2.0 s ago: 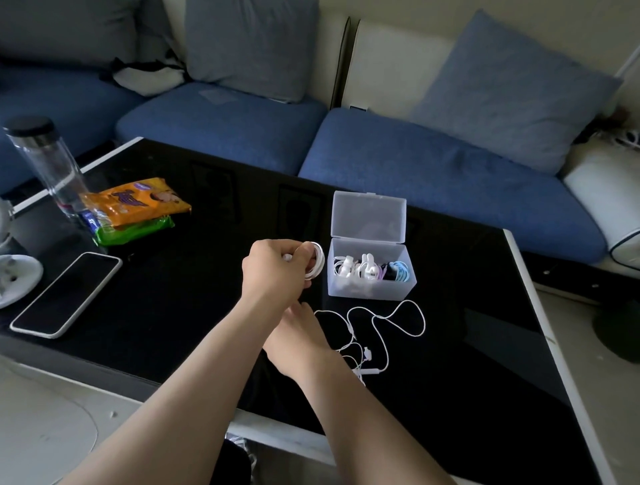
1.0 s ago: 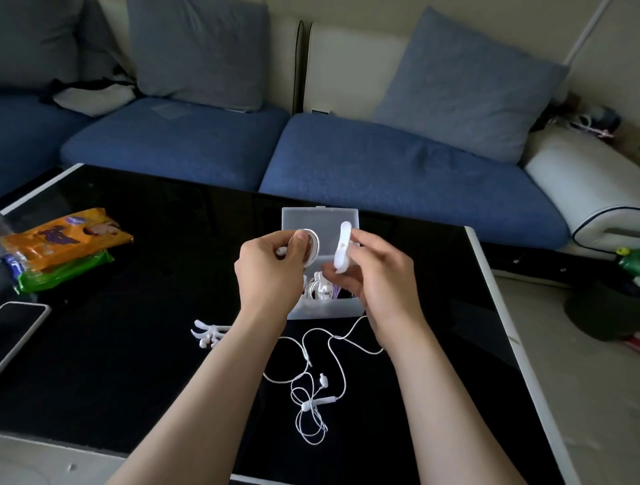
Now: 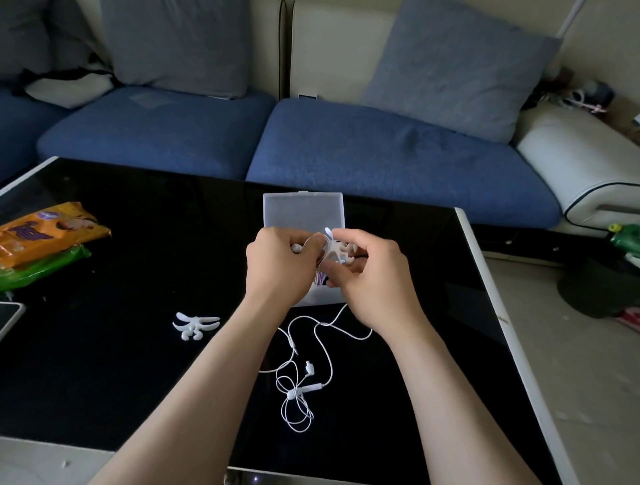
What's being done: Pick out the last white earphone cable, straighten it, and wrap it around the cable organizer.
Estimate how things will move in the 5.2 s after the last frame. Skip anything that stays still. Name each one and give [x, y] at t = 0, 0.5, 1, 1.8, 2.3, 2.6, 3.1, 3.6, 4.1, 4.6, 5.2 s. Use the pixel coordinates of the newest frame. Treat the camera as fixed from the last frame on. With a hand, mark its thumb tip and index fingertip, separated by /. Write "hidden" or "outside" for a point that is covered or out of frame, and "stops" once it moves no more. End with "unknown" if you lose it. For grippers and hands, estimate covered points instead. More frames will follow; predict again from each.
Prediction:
white earphone cable: [316, 250] [315, 258] [307, 255] [311, 255] [309, 257] [314, 254] [311, 261] [310, 264] [306, 249] [309, 247] [321, 238]
white cable organizer clip: [338, 248] [348, 248] [328, 249] [339, 246] [327, 250] [336, 260] [346, 251] [336, 262] [318, 263] [322, 257] [336, 244]
left hand: [316, 234]/[322, 254] [307, 239]/[311, 260] [308, 243]/[313, 259] [305, 240]/[306, 261] [308, 237]/[311, 253] [315, 242]/[322, 255] [304, 245]/[308, 263] [317, 240]/[325, 256] [309, 235]/[317, 248] [312, 233]/[320, 241] [323, 235]/[335, 225]
right hand: [324, 262]/[330, 231] [343, 258]/[340, 222] [318, 263]/[321, 222] [347, 249]/[340, 232] [316, 254]/[320, 237] [326, 262]/[326, 250] [317, 256]/[334, 242] [336, 264]/[329, 252] [317, 270]/[302, 258] [304, 272]/[314, 237] [318, 261]/[343, 217]

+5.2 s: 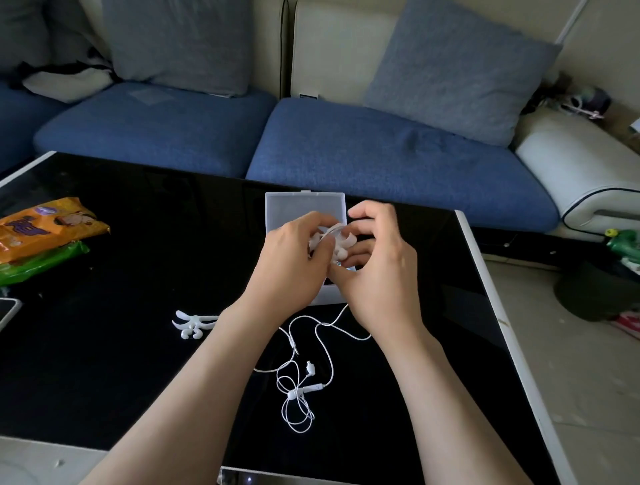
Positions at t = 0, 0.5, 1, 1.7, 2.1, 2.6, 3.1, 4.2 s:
white earphone cable: [326, 238] [343, 240] [345, 236] [341, 226] [330, 221] [325, 233] [319, 240] [306, 250]
white cable organizer clip: [341, 244] [341, 248] [343, 232] [338, 225] [337, 225] [332, 235] [328, 240] [311, 245]
left hand: [327, 235]/[340, 225] [361, 245]/[361, 224] [347, 233]/[357, 221] [334, 205]/[343, 220] [316, 200]/[328, 223] [312, 214]/[328, 236] [310, 221]/[323, 244] [307, 227]/[303, 241]
right hand: [323, 261]/[349, 217] [350, 257]/[351, 215] [334, 248]/[355, 219] [353, 219]/[361, 205] [366, 222]/[357, 218] [354, 238]/[344, 231] [331, 251]/[335, 231] [324, 245]/[319, 248]

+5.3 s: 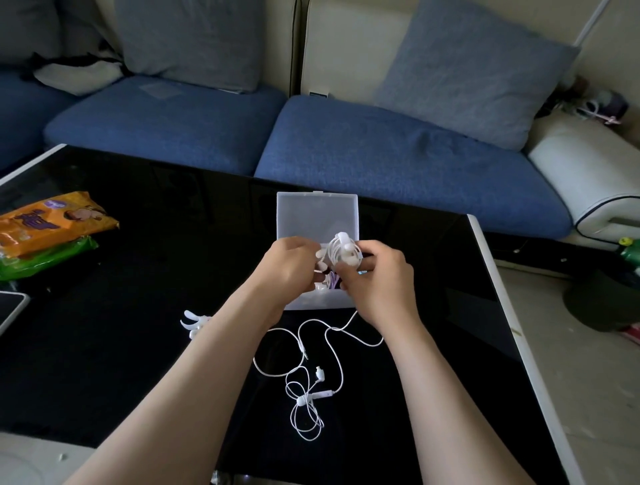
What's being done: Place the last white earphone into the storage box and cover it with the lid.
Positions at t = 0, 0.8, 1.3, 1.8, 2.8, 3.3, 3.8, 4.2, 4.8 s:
white earphone cable: [341, 251] [335, 263] [344, 267] stops
white earphone cable: [314, 374] [314, 374] [311, 381] [314, 388] [357, 360] [362, 367] [385, 380] [395, 394] [392, 431]
left hand: [311, 259]/[328, 260] [289, 298]/[293, 305] [266, 359]/[282, 362] [275, 358]/[271, 367] [306, 361]/[297, 371] [337, 291]/[322, 319] [352, 334]/[362, 353] [383, 347]/[404, 349] [335, 352]/[372, 338]
right hand: [341, 265]/[343, 253] [346, 274]/[333, 271] [335, 363]/[346, 366] [350, 365]/[359, 365] [367, 343]/[349, 299] [345, 304]/[341, 308] [412, 291]/[407, 292] [422, 326]/[407, 333] [370, 349]/[375, 362]

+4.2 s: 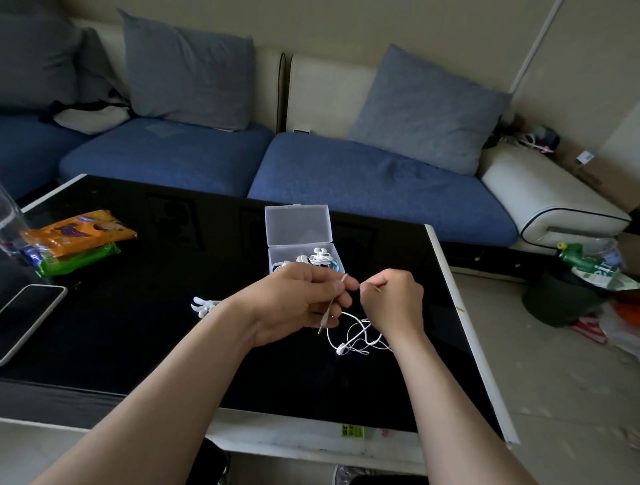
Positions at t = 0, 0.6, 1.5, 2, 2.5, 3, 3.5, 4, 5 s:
white earphone cable: [352, 328] [349, 345] [362, 374] [371, 322] [325, 296] [342, 324] [323, 300] [347, 333] [312, 283]
left hand: [340, 289]/[354, 292] [311, 303]/[336, 293] [320, 272]/[333, 269] [336, 287]/[351, 305] [320, 265]/[334, 267] [329, 292]/[351, 302] [314, 270]/[331, 265] [313, 302]/[338, 309] [310, 275]/[328, 270]
right hand: [374, 289]/[364, 294] [332, 292]/[335, 299] [317, 320]/[311, 330] [390, 255]/[383, 267] [326, 304]/[318, 328] [367, 267]/[360, 286] [329, 303]/[316, 321] [342, 278]/[338, 293] [325, 306]/[314, 323]

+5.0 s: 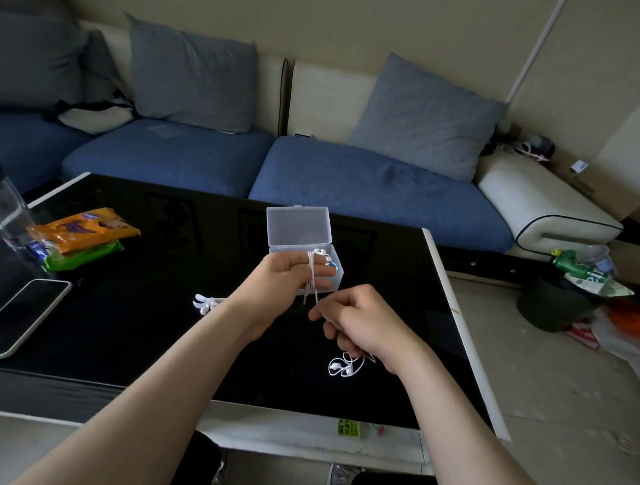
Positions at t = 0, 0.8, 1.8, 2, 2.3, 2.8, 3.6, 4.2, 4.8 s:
white earphone cable: [313, 280] [327, 283] [331, 291] [321, 278] [313, 275] [334, 296] [322, 295] [309, 283] [287, 267]
left hand: [311, 272]/[328, 268] [317, 294]/[341, 297] [310, 301]/[339, 308] [303, 290]/[339, 283] [308, 281]/[334, 270] [315, 306]/[334, 315] [322, 293]/[318, 306] [307, 248]/[312, 286] [277, 241]/[298, 267]
right hand: [324, 303]/[314, 319] [359, 265]/[354, 271] [353, 264]/[350, 279] [346, 277]/[337, 286] [324, 303]/[312, 314] [334, 292]/[329, 293] [338, 270]/[323, 274] [314, 272]/[305, 262] [288, 256]/[281, 253]

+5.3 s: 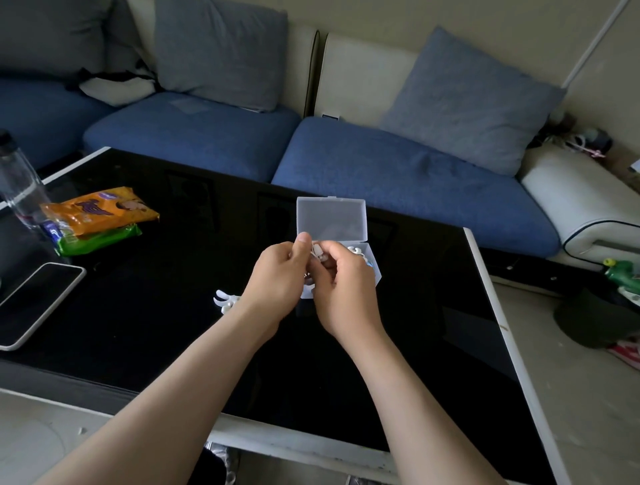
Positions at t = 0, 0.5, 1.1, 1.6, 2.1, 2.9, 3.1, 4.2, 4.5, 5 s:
white earphone cable: [315, 256] [274, 243] [268, 237] [289, 228] [345, 233] [349, 241] [349, 243] [352, 243] [363, 233] [359, 231]
white cable organizer clip: [226, 301] hidden hidden [317, 260] [380, 234] [374, 238] [373, 236] [369, 248] [374, 252] [378, 246]
left hand: [304, 231]/[316, 269] [263, 222]/[270, 246] [259, 215]/[264, 234] [280, 205]/[287, 229] [343, 213]/[345, 239] [347, 227]/[355, 246] [344, 225]/[354, 243] [345, 223]/[344, 252] [353, 227]/[346, 250] [352, 241]/[358, 244]
right hand: [313, 254]/[306, 250] [294, 282]/[284, 276] [249, 312]/[248, 303] [316, 263]/[309, 255] [371, 251]/[372, 235] [358, 249]/[364, 227] [357, 251]/[362, 228] [351, 252]/[351, 238] [352, 255]/[356, 244] [361, 252]/[360, 236]

